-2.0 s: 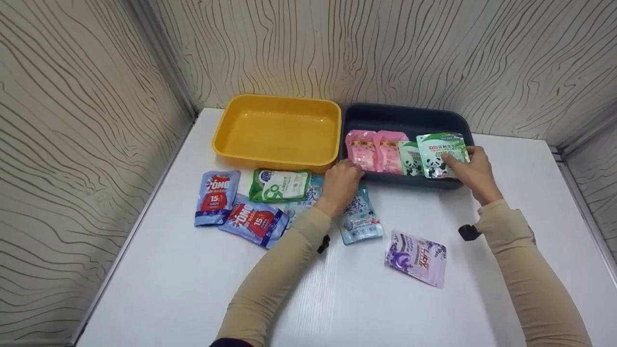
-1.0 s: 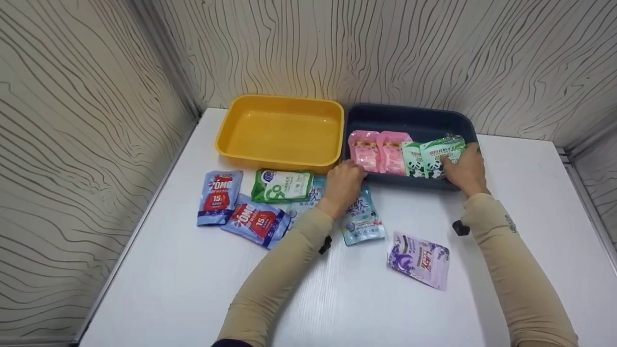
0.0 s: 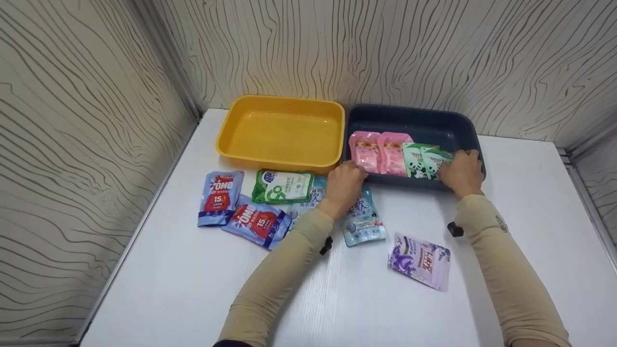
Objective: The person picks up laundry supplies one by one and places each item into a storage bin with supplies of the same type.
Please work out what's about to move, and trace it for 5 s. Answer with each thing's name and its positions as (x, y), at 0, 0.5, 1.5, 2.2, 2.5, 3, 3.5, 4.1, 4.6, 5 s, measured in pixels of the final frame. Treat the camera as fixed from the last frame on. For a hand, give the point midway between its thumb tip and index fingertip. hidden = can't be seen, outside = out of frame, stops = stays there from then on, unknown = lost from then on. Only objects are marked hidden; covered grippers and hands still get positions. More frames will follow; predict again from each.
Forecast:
purple Liby pouch: (420, 261) (420, 261) (420, 261) (419, 256) (423, 246) (427, 237) (432, 226) (433, 227) (429, 227) (436, 220)
right hand: (458, 171) (451, 165) (403, 242) (406, 255) (412, 252) (412, 257) (429, 252) (447, 231) (444, 236) (450, 230)

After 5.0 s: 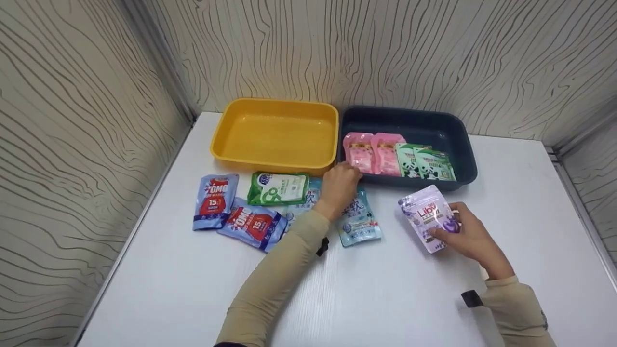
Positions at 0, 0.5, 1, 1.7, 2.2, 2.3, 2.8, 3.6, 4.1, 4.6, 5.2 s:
purple Liby pouch: (430, 219) (438, 195) (434, 165) (436, 154) (436, 155) (437, 157) stops
left hand: (368, 181) (367, 181) (367, 181) (367, 181) (366, 181) (366, 182) (367, 181) (361, 189) (303, 210) (242, 207) (217, 209)
right hand: (443, 228) (451, 203) (448, 174) (450, 161) (448, 160) (448, 162) (446, 163) (431, 159) (382, 160) (337, 179) (325, 183)

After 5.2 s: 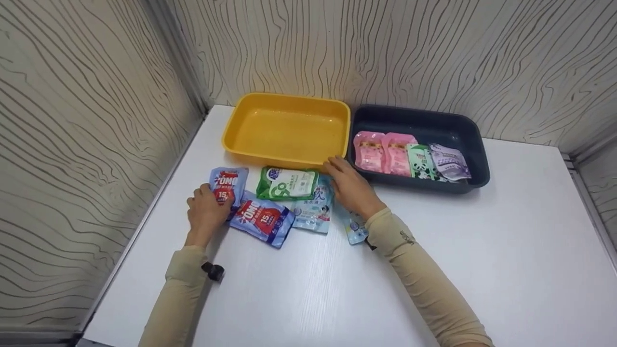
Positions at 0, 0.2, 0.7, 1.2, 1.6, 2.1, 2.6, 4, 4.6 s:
blue and red OMO pouch: (226, 193) (226, 192) (222, 192) (221, 185) (224, 176) (221, 165) (228, 145) (256, 128) (259, 128)
left hand: (226, 201) (224, 200) (223, 200) (220, 193) (225, 182) (220, 171) (227, 153) (253, 141) (255, 139)

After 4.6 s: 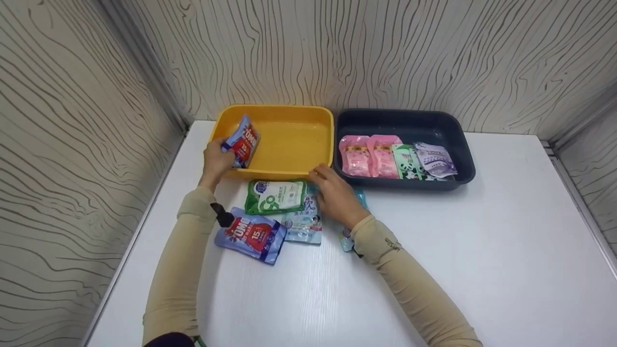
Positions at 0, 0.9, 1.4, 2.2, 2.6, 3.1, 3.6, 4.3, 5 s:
blue and red OMO pouch: (252, 236) (252, 236) (252, 236) (252, 236) (255, 237) (251, 238) (235, 239) (232, 238) (228, 234)
left hand: (239, 154) (234, 158) (234, 157) (245, 182) (265, 226) (260, 241) (235, 240) (232, 247) (230, 244)

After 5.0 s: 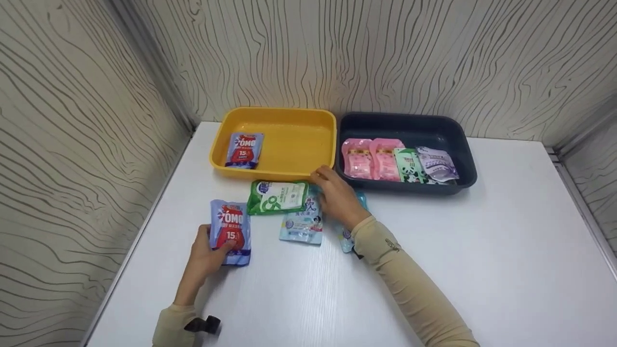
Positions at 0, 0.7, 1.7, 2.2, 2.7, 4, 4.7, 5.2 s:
blue and red OMO pouch: (230, 232) (221, 214) (238, 157) (249, 147) (253, 142) (262, 149) stops
left hand: (232, 242) (222, 222) (238, 176) (249, 163) (251, 156) (262, 157) (254, 161) (263, 163)

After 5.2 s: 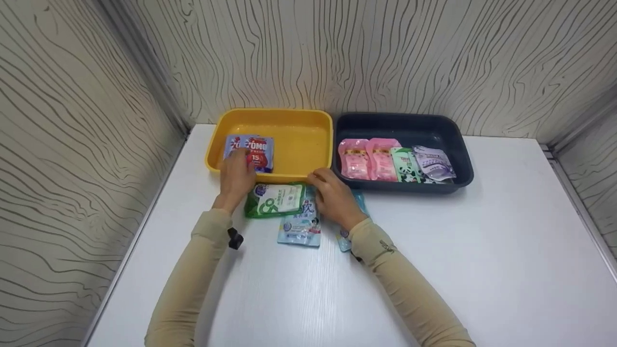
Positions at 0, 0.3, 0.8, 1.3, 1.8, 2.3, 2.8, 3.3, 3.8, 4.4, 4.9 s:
green and white detergent pouch: (276, 200) (276, 200) (275, 199) (274, 200) (270, 203) (265, 206) (254, 211) (246, 215) stops
left hand: (260, 165) (279, 175) (303, 209) (305, 211) (302, 220) (293, 229) (274, 236) (255, 244) (242, 236) (239, 221) (244, 226)

